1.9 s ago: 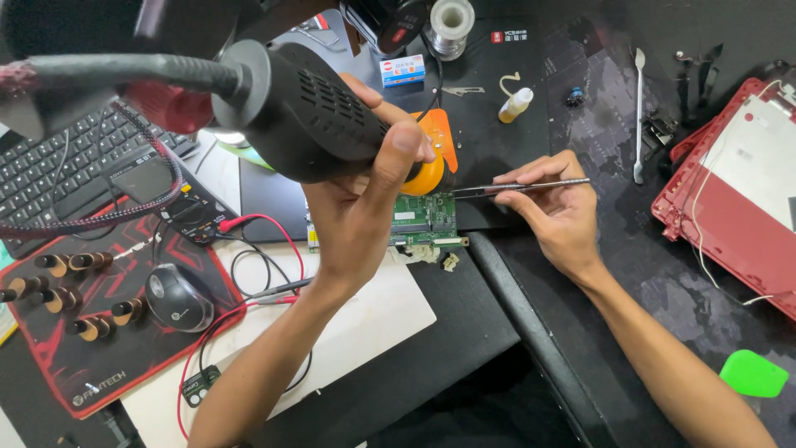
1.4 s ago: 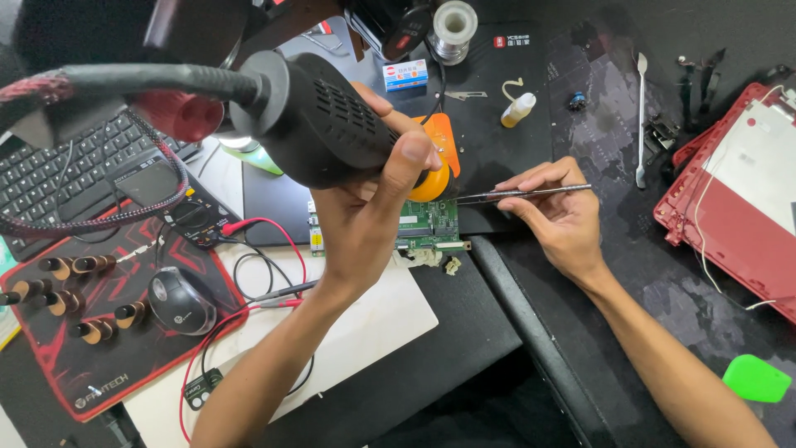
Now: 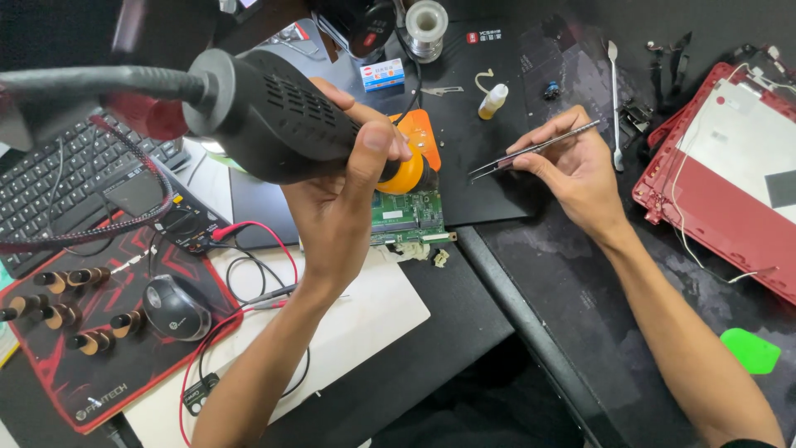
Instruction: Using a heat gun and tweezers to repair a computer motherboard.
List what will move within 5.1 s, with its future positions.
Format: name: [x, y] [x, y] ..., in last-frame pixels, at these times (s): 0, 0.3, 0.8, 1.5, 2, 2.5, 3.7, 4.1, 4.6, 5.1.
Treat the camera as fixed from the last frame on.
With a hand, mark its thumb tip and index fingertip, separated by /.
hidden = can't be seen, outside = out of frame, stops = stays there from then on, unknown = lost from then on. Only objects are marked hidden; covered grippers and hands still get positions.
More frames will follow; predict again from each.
black and orange heat gun: [296, 122] [292, 120] [301, 117] [298, 118] [310, 121] [292, 121] [308, 125] [311, 118] stops
metal tweezers: [535, 148] [538, 149] [530, 151] [533, 155] [542, 167] [533, 178] [533, 177] [507, 169] [503, 175] [503, 176]
right hand: [522, 159]/[542, 137] [525, 158]/[545, 141] [519, 157]/[540, 142] [521, 157]/[541, 144] [526, 165]/[544, 156] [520, 178]/[539, 166] [518, 180]/[534, 168] [492, 176]/[505, 164] [488, 182]/[500, 170] [486, 182]/[496, 171]

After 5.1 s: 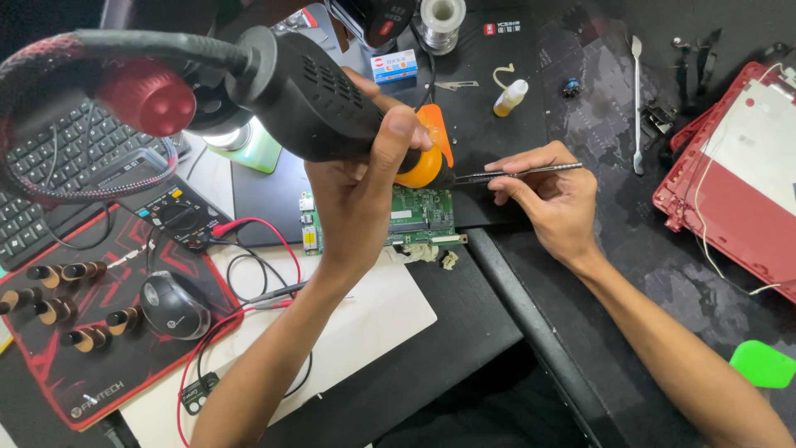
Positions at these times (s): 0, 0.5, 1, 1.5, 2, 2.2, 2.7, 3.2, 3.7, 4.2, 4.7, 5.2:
black and orange heat gun: [326, 105] [322, 106] [309, 103] [294, 97] [301, 99] [306, 100] [309, 103] [324, 108] [327, 108] [326, 107] [320, 105] [307, 105]
metal tweezers: [519, 173] [519, 172] [526, 134] [507, 118] [541, 153] [536, 202] [527, 230] [556, 175] [563, 179] [559, 179] [557, 172] [552, 169]
left hand: [398, 121]/[377, 98] [394, 115]/[374, 97] [380, 103]/[365, 99] [370, 100]/[356, 94] [374, 101]/[357, 95] [381, 105]/[363, 96] [386, 112]/[369, 99] [400, 116]/[381, 102] [402, 116]/[384, 104] [399, 115]/[383, 103] [395, 115]/[380, 102] [385, 111]/[368, 102]
right hand: [502, 179]/[512, 168] [504, 179]/[515, 168] [509, 140]/[526, 127] [489, 124]/[504, 113] [525, 156]/[543, 146] [526, 199]/[534, 189] [526, 239]/[522, 230] [541, 175]/[556, 170] [548, 179]/[564, 175] [545, 178]/[561, 175] [544, 175]/[561, 166] [540, 171]/[557, 164]

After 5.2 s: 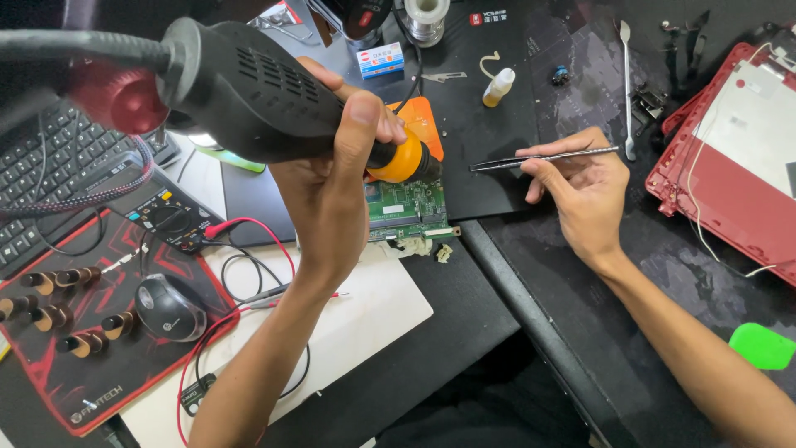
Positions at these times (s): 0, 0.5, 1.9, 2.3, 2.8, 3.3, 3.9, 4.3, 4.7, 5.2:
black and orange heat gun: [280, 101] [264, 101] [303, 117] [290, 144] [308, 122] [309, 125] [306, 127] [308, 129] [311, 120] [302, 118]
metal tweezers: [544, 158] [511, 152] [500, 131] [442, 177] [454, 165] [455, 166] [453, 165] [451, 163] [454, 158] [448, 154]
left hand: [362, 104]/[344, 95] [351, 103]/[332, 92] [386, 145]/[368, 114] [348, 208]/[344, 112] [338, 199]/[316, 180] [334, 194]/[317, 192] [329, 187]/[325, 189] [334, 190]/[327, 188] [335, 191]/[326, 192] [363, 204]/[326, 142]
right hand: [531, 160]/[548, 152] [498, 157]/[514, 147] [448, 164]/[442, 115] [385, 204]/[368, 144] [371, 194]/[361, 135] [376, 202]/[369, 140] [378, 201]/[367, 138] [378, 200]/[372, 135] [383, 197]/[378, 134] [386, 189]/[377, 130]

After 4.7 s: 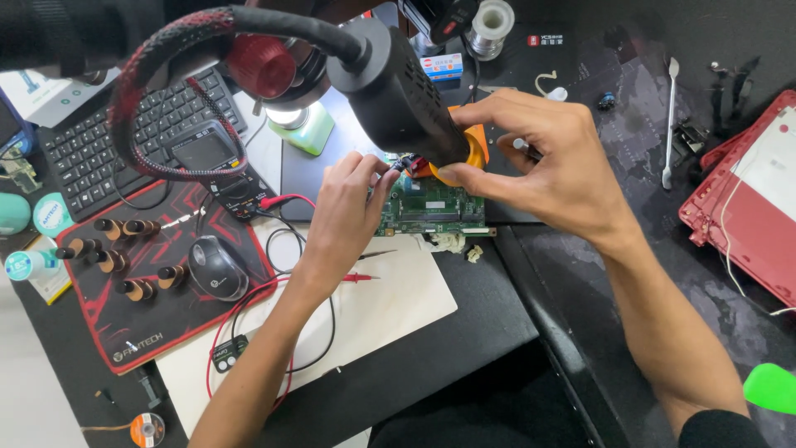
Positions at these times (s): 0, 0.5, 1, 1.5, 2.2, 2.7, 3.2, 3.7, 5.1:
black and orange heat gun: [400, 100] [396, 96] [379, 81] [373, 88] stops
metal tweezers: [524, 147] [518, 143] [613, 111] [607, 143] [572, 149] [567, 152] [565, 154] stops
left hand: [395, 174]/[385, 175] [437, 177]/[412, 120] [442, 105]/[447, 96] [440, 103]/[434, 95] [440, 106]/[428, 94] stops
right hand: [451, 176]/[456, 119] [456, 169]/[457, 115] [579, 149]/[572, 121] [601, 149]/[614, 132] [565, 156]/[585, 136] [559, 161]/[579, 143] [558, 161]/[577, 147] [560, 160]/[578, 145] [551, 164]/[570, 147]

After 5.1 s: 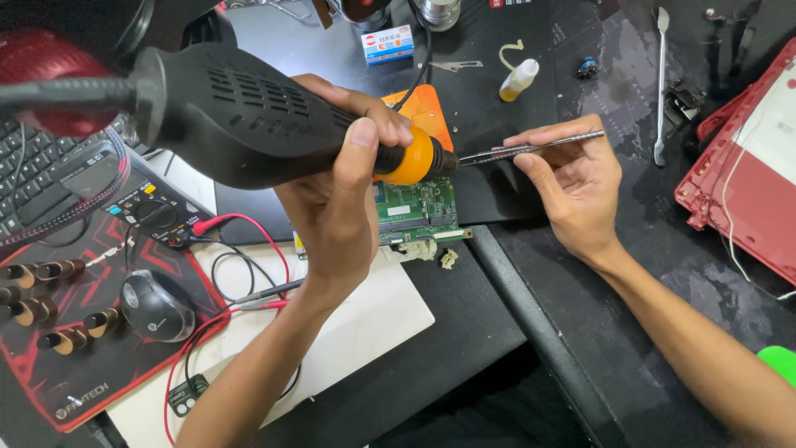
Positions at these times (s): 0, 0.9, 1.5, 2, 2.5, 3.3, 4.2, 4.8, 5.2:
black and orange heat gun: [271, 121] [256, 118] [263, 117] [272, 118] [269, 115] [257, 112] stops

